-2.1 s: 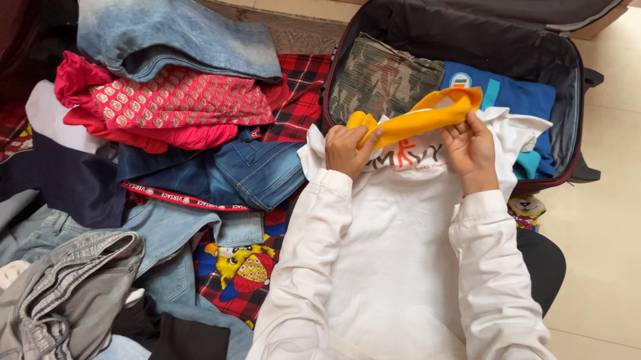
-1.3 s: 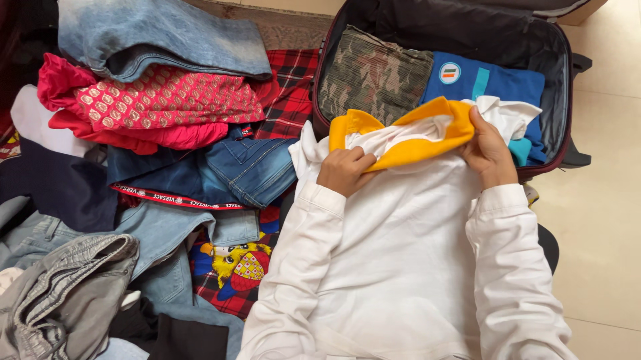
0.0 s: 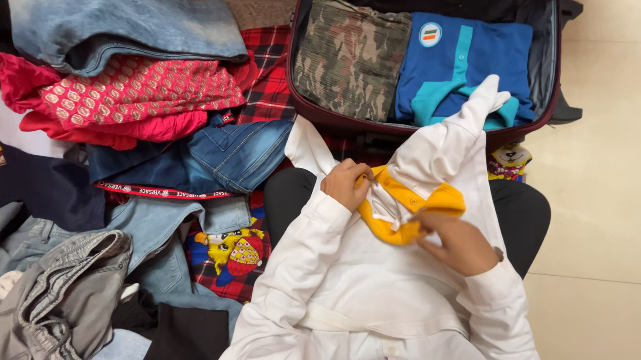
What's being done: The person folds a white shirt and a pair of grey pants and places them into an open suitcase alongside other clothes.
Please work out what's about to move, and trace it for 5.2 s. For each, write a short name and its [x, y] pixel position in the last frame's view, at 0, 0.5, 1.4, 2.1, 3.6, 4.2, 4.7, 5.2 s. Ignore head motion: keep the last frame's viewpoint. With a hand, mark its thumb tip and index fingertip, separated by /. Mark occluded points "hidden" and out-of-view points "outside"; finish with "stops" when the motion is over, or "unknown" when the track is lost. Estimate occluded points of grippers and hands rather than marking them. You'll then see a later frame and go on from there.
left hand: [367, 183]/[369, 181] [367, 220]/[364, 208] [375, 180]/[368, 172] [379, 184]/[376, 172] [384, 186]/[378, 170] [372, 184]/[371, 168] [374, 187]/[383, 178] [366, 181]/[363, 171]
right hand: [420, 243]/[416, 220] [383, 197]/[388, 194] [387, 183]/[384, 179] [388, 180]/[388, 172] [403, 157]/[400, 151] [380, 193]/[388, 186] [381, 193]/[380, 189] [382, 188]/[379, 185]

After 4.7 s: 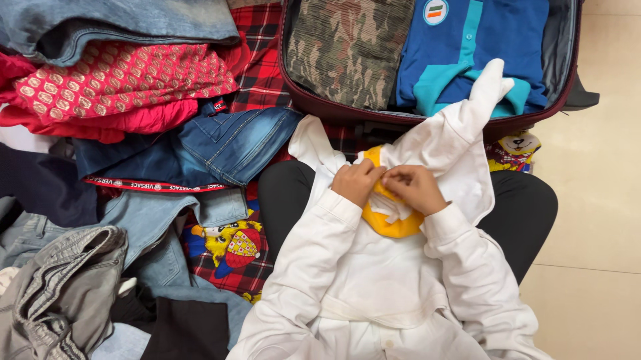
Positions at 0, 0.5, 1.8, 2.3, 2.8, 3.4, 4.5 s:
white polo shirt with yellow collar: [387, 245] [388, 245] [386, 245] [383, 245] [385, 247] [391, 242] [412, 207]
left hand: [376, 178]/[385, 169] [367, 173]/[364, 162] [367, 181]/[373, 169] [364, 174]/[364, 167] [375, 175]/[377, 155] [344, 162]/[349, 152] [364, 126]/[365, 121]
right hand: [384, 184]/[383, 180] [385, 179]/[381, 176] [379, 177]/[379, 168] [375, 179]/[375, 171] [394, 171]/[388, 166] [444, 155]/[439, 138] [495, 77]/[506, 76]

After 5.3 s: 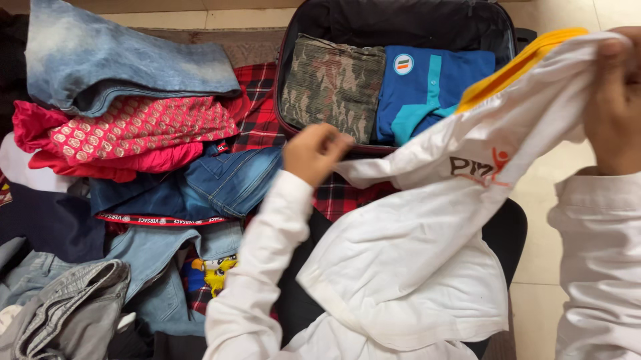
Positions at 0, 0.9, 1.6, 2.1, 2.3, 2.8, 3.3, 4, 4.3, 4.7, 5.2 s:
white polo shirt with yellow collar: [431, 215] [406, 180] [399, 171] [397, 169] [387, 179] [390, 184] [400, 185] [401, 182] [402, 183] [404, 184] [405, 179]
left hand: [350, 139]/[338, 135] [241, 47]/[236, 39] [341, 209]/[309, 202] [297, 238]/[296, 233] [261, 263]/[254, 253] [271, 278]/[240, 262] [383, 127]/[372, 99] [388, 137]/[365, 100] stops
right hand: [611, 62]/[596, 61] [587, 80]/[580, 69] [472, 189]/[495, 157] [496, 263]/[520, 267] [529, 274]/[539, 279] [516, 253]/[542, 237] [492, 90]/[497, 88] [528, 90]/[548, 84] [525, 79]/[556, 52] [532, 93]/[532, 105] [464, 47]/[454, 50]

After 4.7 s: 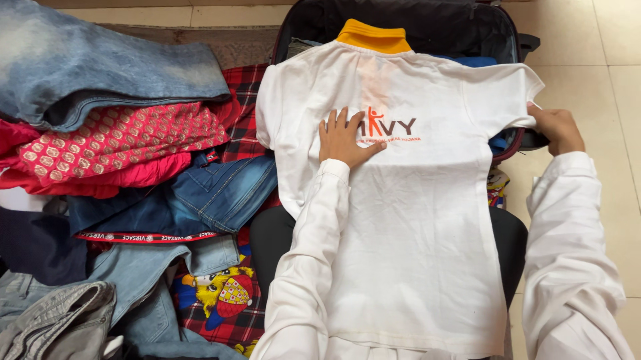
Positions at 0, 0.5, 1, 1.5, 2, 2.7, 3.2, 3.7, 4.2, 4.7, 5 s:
white polo shirt with yellow collar: [399, 192] [401, 189] [399, 190] [398, 191] [401, 191] [404, 191] [405, 190] [402, 189] [378, 193] stops
left hand: [385, 149]/[361, 113] [385, 147]/[360, 113] [386, 149]/[361, 115] [387, 150]/[362, 115] [422, 143]/[419, 102] [424, 147]/[408, 116] [425, 146]/[409, 117] [422, 144]/[410, 117] [212, 115]/[230, 104] [252, 133]/[287, 160] [256, 131]/[266, 130]
right hand: [529, 103]/[528, 114] [466, 59]/[455, 61] [424, 107]/[436, 90] [394, 123]/[401, 118] [447, 72]/[435, 62] [493, 60]/[491, 52] [420, 83]/[420, 77] [410, 93]/[417, 61] [414, 146]/[411, 142] [416, 150]/[413, 145] [416, 150]/[413, 146]

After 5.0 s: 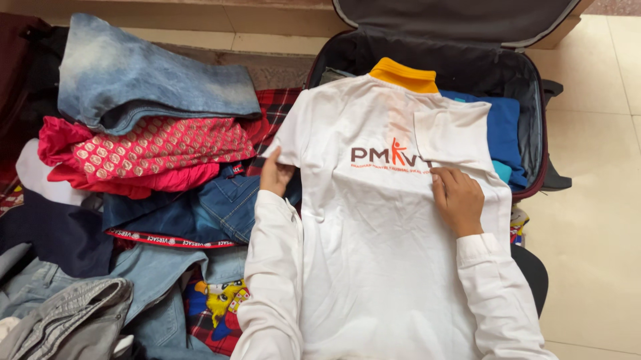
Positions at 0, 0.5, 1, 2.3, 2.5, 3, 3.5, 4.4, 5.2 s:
white polo shirt with yellow collar: [389, 218] [394, 214] [395, 210] [395, 205] [393, 207] [381, 217] [382, 215] [401, 215] [401, 230]
left hand: [281, 147]/[291, 147] [357, 145]/[341, 124] [379, 164]/[363, 133] [278, 320]/[280, 321] [298, 328]/[290, 334] [306, 333]/[298, 337] [328, 344]/[320, 346] [356, 322]/[337, 299] [338, 331]/[331, 325]
right hand: [436, 178]/[433, 174] [435, 174]/[431, 170] [435, 173]/[431, 169] [356, 254]/[347, 244] [325, 358]/[317, 340] [335, 118]/[341, 110] [364, 111]/[375, 79] [385, 106]/[385, 81] [376, 185]/[374, 169]

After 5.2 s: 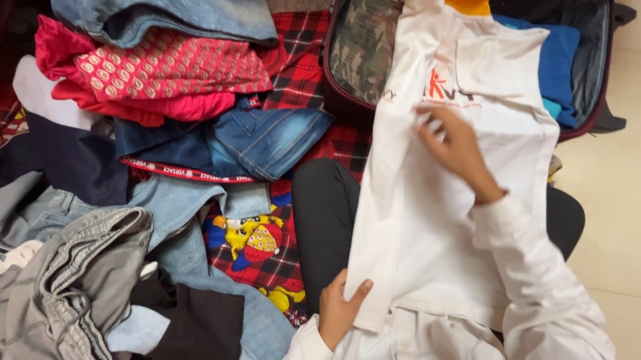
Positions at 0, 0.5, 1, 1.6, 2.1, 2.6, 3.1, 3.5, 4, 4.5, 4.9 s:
white polo shirt with yellow collar: [446, 180] [467, 179] [471, 181] [465, 179] [459, 178] [467, 180] [468, 189] [462, 190] [455, 192] [451, 184] [430, 185]
left hand: [369, 280]/[361, 273] [365, 294]/[348, 309] [362, 294]/[345, 308] [366, 288]/[354, 296] [365, 298]/[361, 297] [369, 321]/[349, 328] [475, 175]/[474, 175] [515, 73]/[495, 70] [530, 94]/[512, 84] [496, 46]/[494, 48] [450, 59]/[446, 45]
right hand: [420, 130]/[419, 110] [397, 173]/[404, 152] [407, 164]/[411, 143] [403, 187]/[400, 154] [501, 300]/[534, 311] [520, 321]/[531, 329] [528, 297]/[568, 289] [514, 295]/[546, 295] [513, 278]/[531, 285] [507, 290]/[522, 292] [450, 291]/[455, 269]

